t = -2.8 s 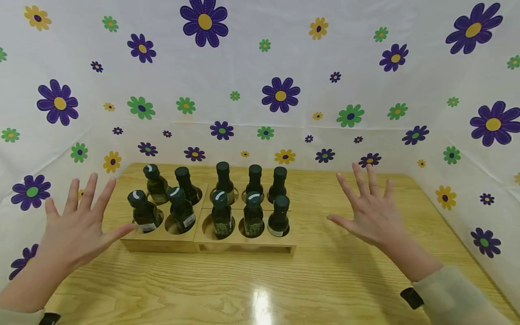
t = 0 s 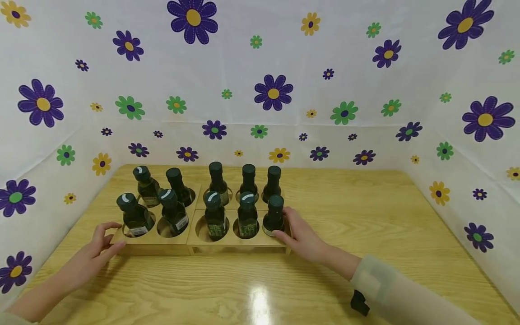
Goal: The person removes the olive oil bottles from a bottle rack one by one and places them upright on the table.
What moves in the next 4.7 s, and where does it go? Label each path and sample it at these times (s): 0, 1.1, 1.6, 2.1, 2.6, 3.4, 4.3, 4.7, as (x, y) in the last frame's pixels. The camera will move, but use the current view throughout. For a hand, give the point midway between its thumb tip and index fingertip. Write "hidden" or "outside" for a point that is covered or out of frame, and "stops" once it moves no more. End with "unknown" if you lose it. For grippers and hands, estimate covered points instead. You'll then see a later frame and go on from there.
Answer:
dark olive oil bottle with pale label: (274, 216) (287, 199) (302, 180) (312, 169) (310, 167) (303, 171) stops
right hand: (275, 218) (288, 200) (303, 182) (312, 170) (311, 166) (304, 169) (306, 168) (313, 167)

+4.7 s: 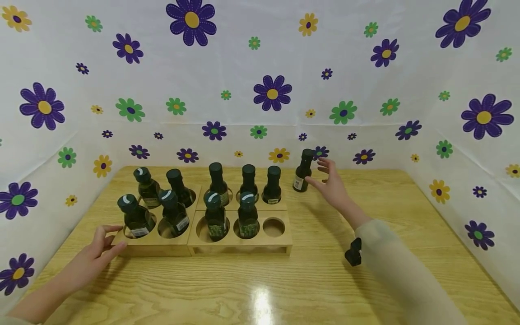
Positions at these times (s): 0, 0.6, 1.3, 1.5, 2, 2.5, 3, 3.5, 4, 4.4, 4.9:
dark olive oil bottle with pale label: (272, 185) (272, 185) (272, 185) (272, 185) (273, 185) (273, 185) (273, 183) (280, 177) (300, 174) (318, 179) (328, 176)
right hand: (313, 167) (314, 174) (284, 183) (278, 185) (273, 189) (273, 189) (274, 186) (281, 178) (301, 175) (318, 180) (328, 176)

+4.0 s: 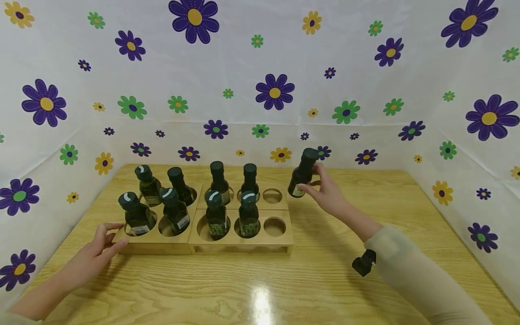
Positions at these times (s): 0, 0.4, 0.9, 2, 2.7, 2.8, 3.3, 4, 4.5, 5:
dark olive oil bottle with pale label: (302, 174) (320, 179) (331, 177) (323, 174) stops
right hand: (303, 175) (320, 180) (330, 176) (325, 172) (330, 166) (329, 167) (297, 186) (259, 211) (249, 212) (250, 212)

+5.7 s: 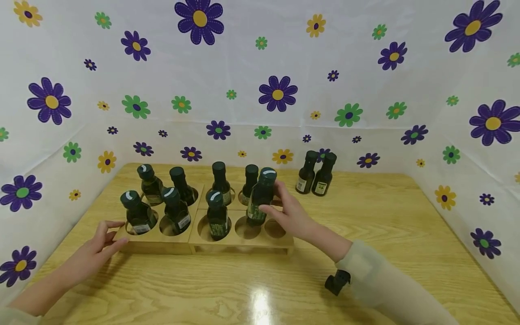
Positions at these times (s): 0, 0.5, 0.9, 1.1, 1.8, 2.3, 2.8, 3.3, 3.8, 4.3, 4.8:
olive oil bottle with green label: (262, 197) (310, 175) (336, 179) (347, 177) (345, 177) (342, 177) stops
right hand: (265, 192) (311, 172) (336, 174) (347, 173) (346, 172) (344, 172) (343, 171) (351, 172) (343, 177) (312, 182) (276, 185)

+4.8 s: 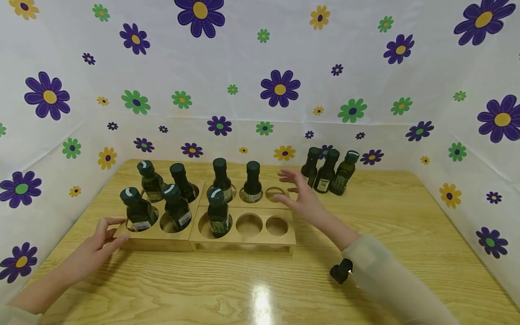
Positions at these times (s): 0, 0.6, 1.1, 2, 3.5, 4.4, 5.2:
dark olive oil bottle with pale label: (253, 181) (253, 181) (253, 181) (256, 179) (341, 171) (370, 178) (366, 178)
right hand: (278, 182) (256, 183) (253, 184) (257, 181) (337, 171) (368, 177) (364, 176)

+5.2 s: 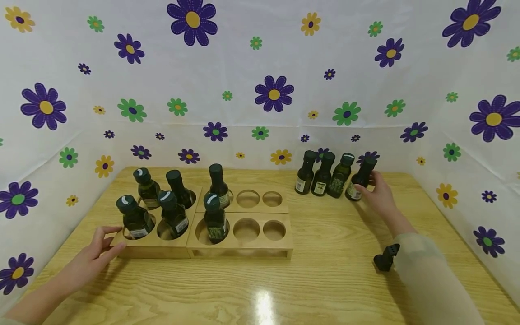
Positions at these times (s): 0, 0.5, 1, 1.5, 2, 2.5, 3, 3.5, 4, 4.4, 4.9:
olive oil bottle with green label: (214, 218) (214, 218) (214, 218) (214, 218) (214, 218) (214, 218) (214, 218) (214, 218) (215, 218) (214, 217) (216, 205)
right hand: (360, 177) (357, 176) (359, 175) (368, 178) (339, 188) (292, 200) (252, 217) (227, 216) (218, 214) (218, 213) (220, 200)

